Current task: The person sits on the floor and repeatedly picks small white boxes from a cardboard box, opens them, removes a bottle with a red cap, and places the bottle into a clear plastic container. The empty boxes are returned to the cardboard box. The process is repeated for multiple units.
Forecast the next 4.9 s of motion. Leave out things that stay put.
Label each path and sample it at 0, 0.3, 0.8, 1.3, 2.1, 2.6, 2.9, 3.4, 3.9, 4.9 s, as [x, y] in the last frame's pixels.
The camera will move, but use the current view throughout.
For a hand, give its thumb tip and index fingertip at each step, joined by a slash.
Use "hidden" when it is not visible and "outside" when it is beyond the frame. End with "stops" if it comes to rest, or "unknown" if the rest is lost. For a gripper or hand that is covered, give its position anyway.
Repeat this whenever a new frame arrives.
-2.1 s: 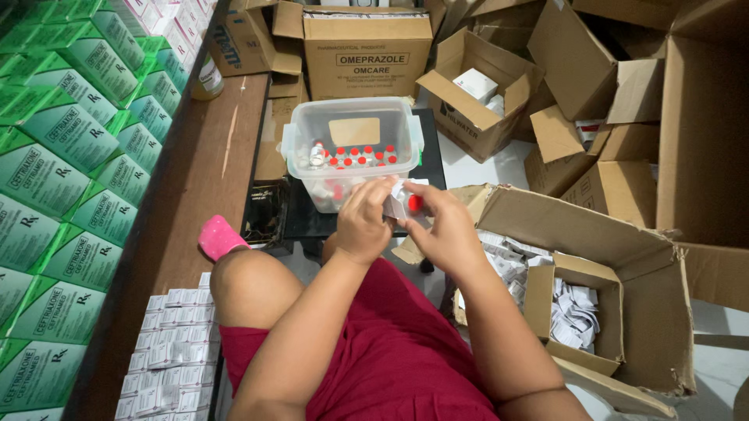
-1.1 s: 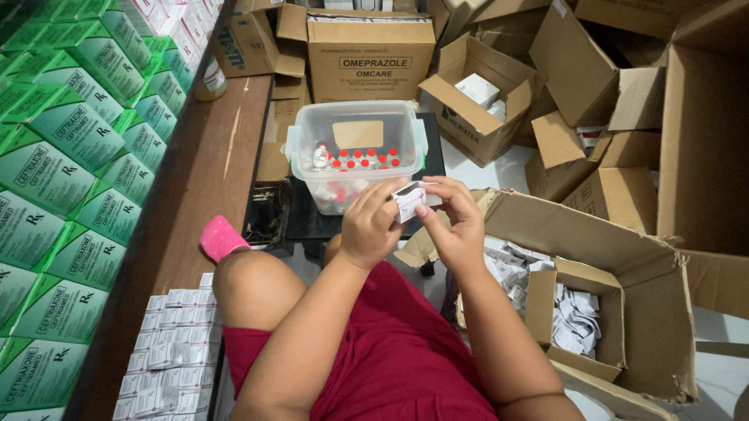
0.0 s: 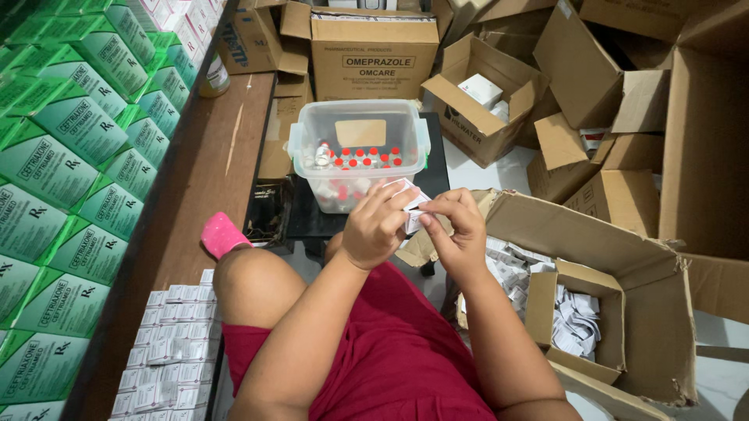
small white medicine box: [408, 203] [417, 206] [428, 206] [198, 360] [164, 376] [151, 389] [183, 320] [190, 252] [204, 276] hidden
left hand: [411, 208]/[401, 210] [416, 210]/[408, 212] [426, 214]/[454, 212] [227, 352]/[182, 349] [188, 369]/[150, 367] [174, 383]/[132, 384] [200, 324]/[163, 317] [197, 261]/[182, 244] [200, 263]/[196, 266] [192, 272]/[179, 272]
right hand: [421, 218]/[423, 207] [425, 219]/[430, 210] [467, 203]/[465, 187] [433, 239]/[432, 230] [417, 266]/[413, 252] [425, 268]/[420, 254] [423, 271]/[418, 257] [424, 279]/[421, 267] [414, 277]/[412, 268] [404, 273]/[399, 262]

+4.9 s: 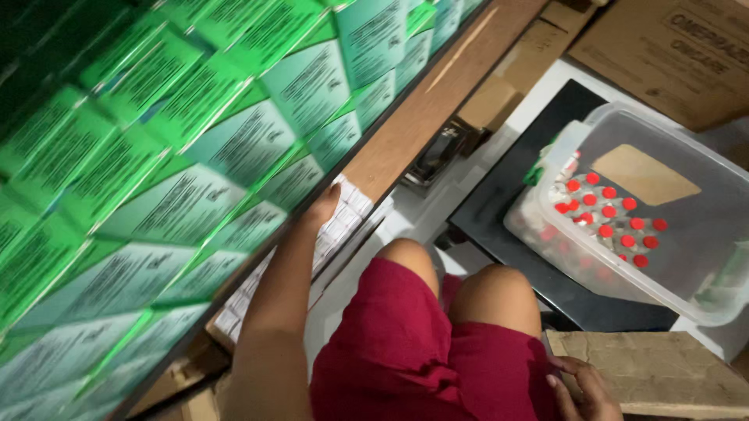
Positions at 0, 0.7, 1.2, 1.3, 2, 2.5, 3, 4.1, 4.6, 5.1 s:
clear plastic container of vials: [632, 213] [632, 213] [632, 213] [632, 213] [632, 213] [632, 213] [632, 213] [654, 240] [634, 269] [644, 297]
small white medicine box: hidden hidden hidden hidden hidden hidden hidden outside outside [633, 217]
folded white paper leaflet: hidden hidden hidden hidden hidden hidden hidden outside outside [662, 236]
left hand: [339, 182]/[329, 173] [320, 243]/[318, 223] [375, 198]/[372, 191] [377, 204]/[376, 191] [675, 292]/[687, 285] [647, 263]/[640, 258] [655, 268]/[648, 263] [642, 303]/[634, 279] [603, 352]/[605, 326] [635, 263]/[634, 196]
right hand: [553, 377]/[557, 361] [551, 374]/[551, 357] [571, 414]/[576, 397] [584, 420]/[589, 408] outside outside outside outside [736, 254]/[734, 237] [643, 248]/[685, 232]

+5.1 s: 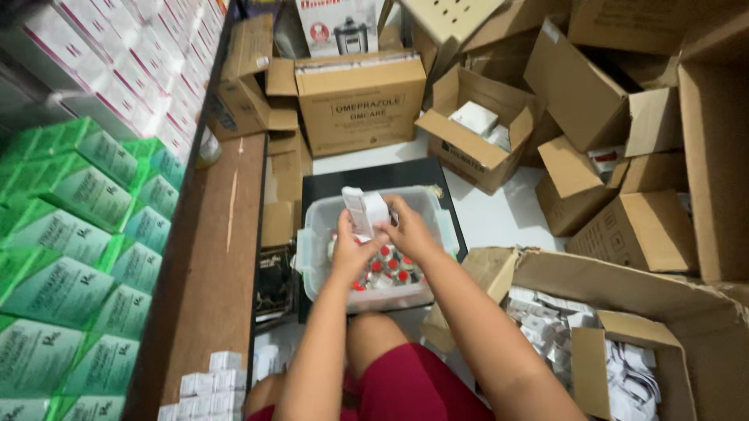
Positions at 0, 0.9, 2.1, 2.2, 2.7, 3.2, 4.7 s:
small white medicine box: [357, 213] [342, 222] [348, 226] [348, 222] [341, 218] [354, 231] [351, 235]
folded white paper leaflet: [377, 209] hidden hidden hidden hidden [389, 246] [366, 217]
left hand: [380, 232]/[351, 203] [338, 220]/[342, 214] [347, 223]/[359, 222] [350, 223]/[363, 223] [361, 230]/[344, 214] [360, 238]/[350, 220] [349, 240]/[362, 221]
right hand: [377, 222]/[383, 199] [373, 231]/[386, 220] [373, 243]/[371, 228] [372, 241]/[373, 228] [380, 232]/[375, 223] [399, 255]/[389, 248] [374, 206]/[374, 198]

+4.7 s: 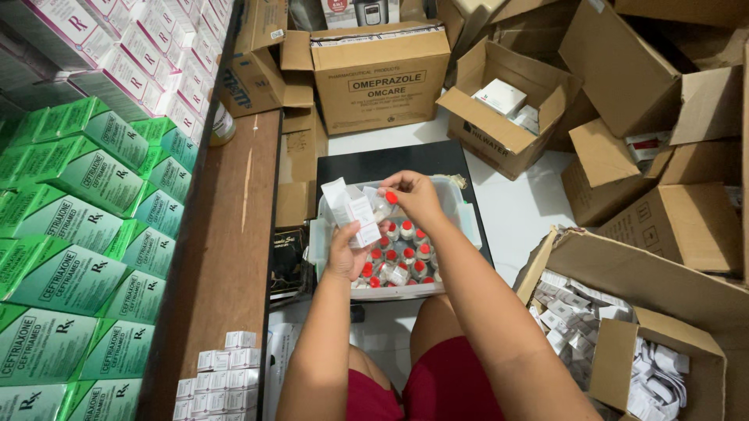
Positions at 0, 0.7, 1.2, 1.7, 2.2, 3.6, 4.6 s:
small white medicine box: [358, 220] [348, 217] [360, 214] [386, 222] [360, 219] [365, 211] [369, 218]
folded white paper leaflet: [374, 201] [360, 195] [373, 197] [381, 187] [378, 191] [392, 186] [371, 192]
glass vial with red cap: [384, 205] [367, 192] [370, 185] [374, 185] [370, 185] [394, 177] [380, 182]
left hand: [356, 224]/[370, 205] [345, 221]/[347, 194] [383, 229]/[358, 189] [405, 238]/[389, 201] [379, 231]/[356, 190] [385, 221]/[360, 210] [382, 235]/[367, 202]
right hand: [383, 190]/[383, 181] [375, 197]/[370, 182] [382, 182]/[378, 171] [371, 198]/[376, 178] [368, 198]/[379, 176] [396, 187]/[399, 169] [380, 200]/[385, 182]

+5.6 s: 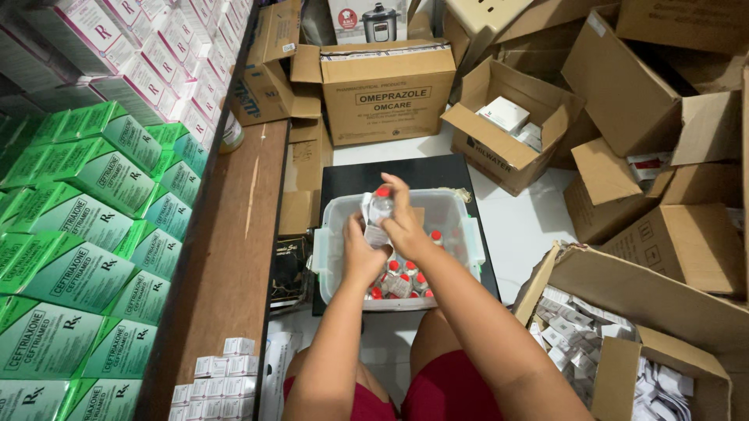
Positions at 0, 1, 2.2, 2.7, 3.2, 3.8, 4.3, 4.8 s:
small white medicine box: [376, 232] [367, 222] [358, 219] [366, 214] [378, 221] [374, 222] [366, 207] [320, 271]
glass vial with red cap: [382, 203] [370, 215] [361, 218] [366, 212] hidden hidden hidden hidden
left hand: [391, 243]/[366, 213] [378, 227]/[358, 211] [375, 226]/[359, 206] [372, 229]/[348, 208] [374, 238]/[365, 207] [391, 232]/[354, 200] [382, 213]/[358, 194] [336, 267]/[300, 279]
right hand: [382, 222]/[385, 183] [371, 229]/[367, 203] [361, 235]/[367, 207] [366, 223]/[367, 205] [385, 209]/[385, 183] [383, 212]/[377, 208] [387, 244]/[393, 213] [407, 253]/[413, 244]

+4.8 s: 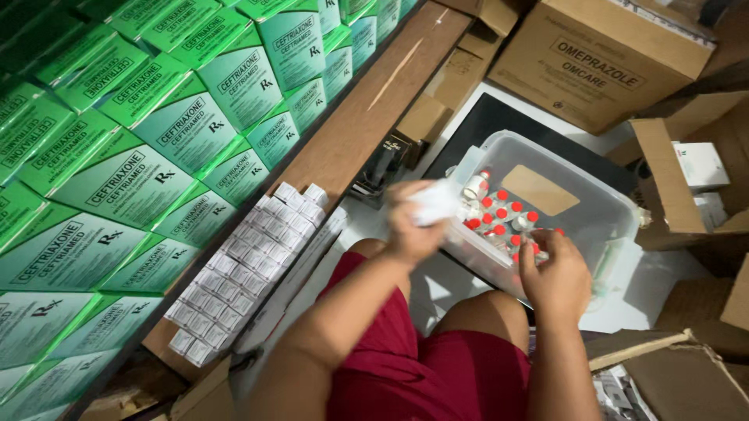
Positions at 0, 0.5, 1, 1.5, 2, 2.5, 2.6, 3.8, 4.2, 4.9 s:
small white medicine box: [434, 203] [323, 189] [327, 195] hidden hidden hidden hidden hidden hidden hidden
glass vial with red cap: hidden hidden hidden hidden hidden hidden hidden [488, 193] [534, 189] [638, 302]
folded white paper leaflet: hidden hidden hidden hidden hidden hidden hidden outside outside [639, 317]
left hand: [448, 209]/[415, 199] [333, 199]/[317, 175] [337, 203]/[321, 182] [337, 207]/[323, 182] [481, 227]/[491, 222] [446, 214]/[454, 207] [445, 212]/[453, 206] [493, 202]/[482, 187] [544, 199]/[535, 180] [632, 302]/[643, 289]
right hand: [524, 242]/[534, 237] [521, 241]/[530, 239] [520, 235]/[529, 239] [518, 234]/[527, 233] [520, 248]/[529, 241] [525, 250]/[534, 239] [533, 277]/[542, 263] outside outside [685, 374]/[658, 368]

